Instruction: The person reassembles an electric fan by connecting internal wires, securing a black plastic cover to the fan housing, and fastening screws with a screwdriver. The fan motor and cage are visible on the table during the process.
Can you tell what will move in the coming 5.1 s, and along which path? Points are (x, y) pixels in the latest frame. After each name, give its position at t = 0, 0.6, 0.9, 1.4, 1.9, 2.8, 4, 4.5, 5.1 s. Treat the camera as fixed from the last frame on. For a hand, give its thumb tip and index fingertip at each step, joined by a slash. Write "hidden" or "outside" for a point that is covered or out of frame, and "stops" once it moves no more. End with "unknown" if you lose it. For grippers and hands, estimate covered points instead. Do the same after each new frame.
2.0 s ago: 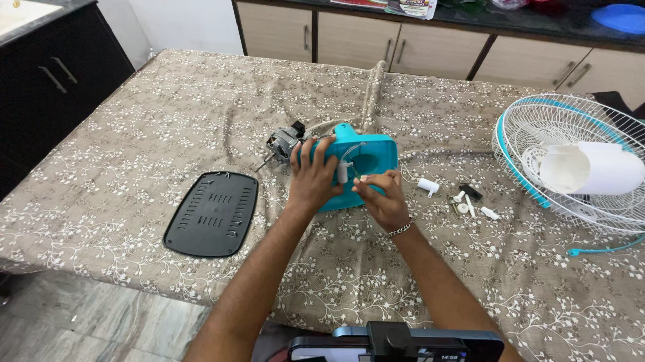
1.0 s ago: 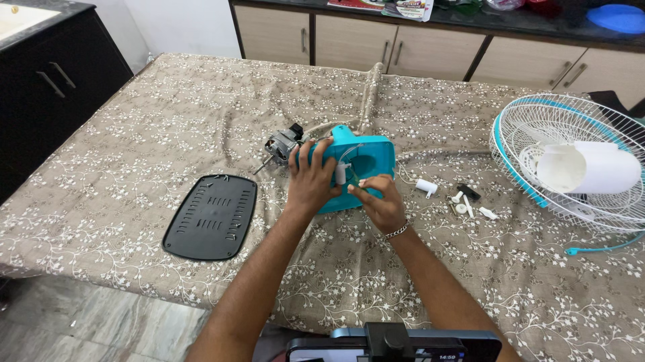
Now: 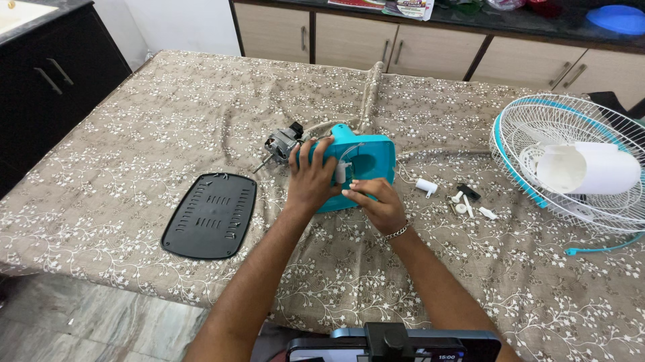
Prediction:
green-handled screwdriver: (354, 176) (356, 173) (356, 171) (355, 175) (355, 174) (361, 183) hidden (252, 260) (269, 224)
left hand: (339, 182)/(329, 164) (335, 185)/(329, 166) (334, 183)/(329, 166) (333, 180)/(329, 167) (333, 181)/(329, 166) (334, 180)/(330, 166) (180, 143)/(202, 143) (229, 225)/(217, 221) (231, 234)/(224, 232)
right hand: (357, 200)/(347, 193) (365, 191)/(357, 189) (364, 189)/(360, 184) (363, 194)/(356, 191) (357, 191)/(360, 188) (353, 194)/(368, 186) outside/(225, 343) (240, 272)/(245, 265) (257, 232)/(263, 227)

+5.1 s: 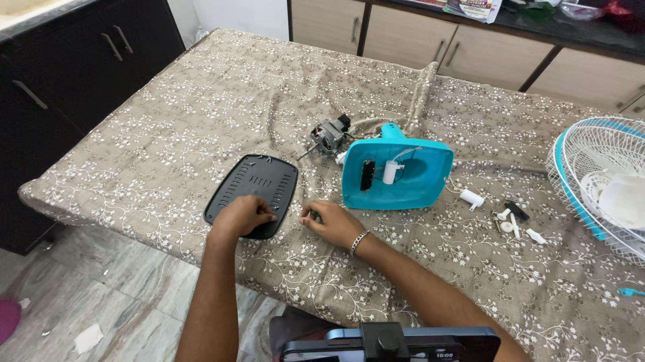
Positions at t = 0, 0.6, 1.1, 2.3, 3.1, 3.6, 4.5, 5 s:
green-handled screwdriver: (313, 215) (364, 205) (400, 204) (403, 182) (396, 172) (396, 171) (392, 176) (392, 176)
small metal screw: (275, 214) (350, 201) (383, 201) hidden hidden hidden hidden hidden
left hand: (273, 219)/(266, 215) (346, 207)/(348, 194) (386, 209)/(387, 188) (374, 181)/(361, 163) stops
right hand: (302, 221)/(307, 217) (350, 206)/(345, 203) (388, 204)/(382, 200) (391, 179)/(390, 176) (383, 167)/(382, 166) (379, 165)/(382, 165) (380, 172)/(382, 166) (382, 169)/(382, 163)

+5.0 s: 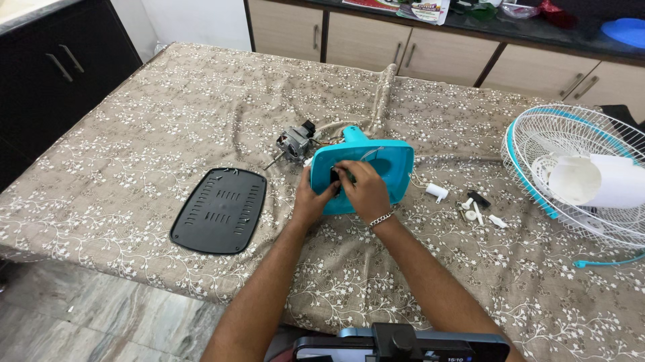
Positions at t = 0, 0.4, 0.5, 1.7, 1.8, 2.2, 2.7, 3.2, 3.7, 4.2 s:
green-handled screwdriver: (350, 176) hidden hidden hidden hidden (347, 175) (359, 178) (372, 181) (355, 181) (355, 181)
right hand: (339, 171)/(339, 165) (337, 174)/(340, 168) (337, 173)/(339, 167) (337, 175)/(339, 167) (336, 173)/(341, 169) (333, 173)/(346, 165) (337, 174)/(343, 168) (371, 161)/(366, 159) (343, 183)/(348, 171) (347, 183)/(353, 174)

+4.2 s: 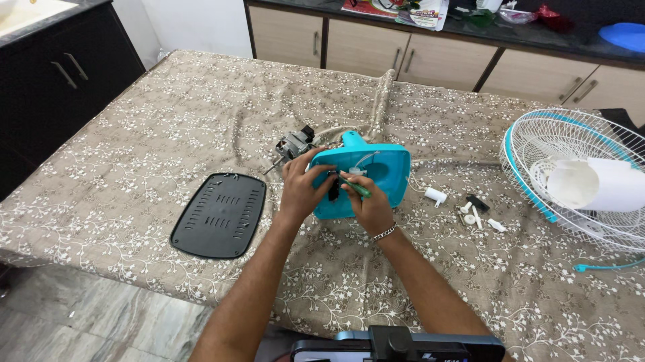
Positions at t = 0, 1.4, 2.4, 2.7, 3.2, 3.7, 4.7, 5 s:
green-handled screwdriver: (354, 186) (335, 183) (336, 180) (337, 185) (338, 180) stops
right hand: (346, 188)/(351, 179) (333, 206)/(324, 198) (336, 209)/(329, 200) (333, 208)/(327, 201) (345, 203)/(337, 195) (338, 206)/(328, 200) (335, 204)/(331, 194) (348, 196)/(344, 179)

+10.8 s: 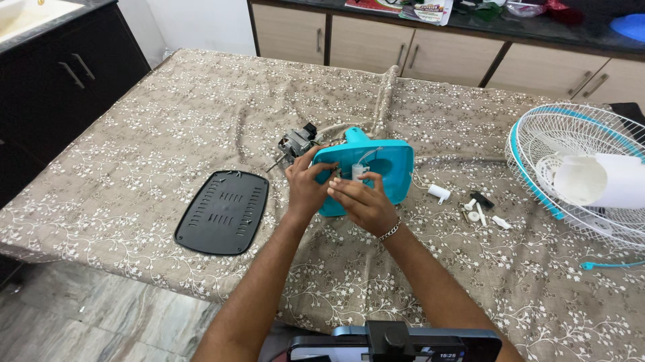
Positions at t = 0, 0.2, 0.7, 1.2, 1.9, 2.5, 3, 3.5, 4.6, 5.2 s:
green-handled screwdriver: (339, 176) (338, 176) (340, 175) (339, 177) (342, 175) (340, 174) (339, 179) (318, 208) (314, 219) (346, 203)
small metal screw: hidden hidden hidden hidden hidden hidden hidden hidden (243, 216) (309, 198)
left hand: (337, 175)/(334, 167) (336, 175)/(333, 167) (336, 176)/(335, 164) (338, 175)/(337, 164) (338, 173)/(337, 164) (335, 179)/(336, 164) (338, 179)/(337, 165) (259, 197)/(253, 193) (247, 213)/(241, 212) (308, 198)/(304, 196)
right hand: (340, 200)/(329, 192) (343, 201)/(332, 195) (341, 197)/(331, 190) (339, 202)/(331, 199) (346, 192)/(341, 186) (338, 194)/(331, 189) (324, 204)/(331, 194) (310, 214)/(312, 205) (307, 224)/(307, 218) (332, 205)/(329, 203)

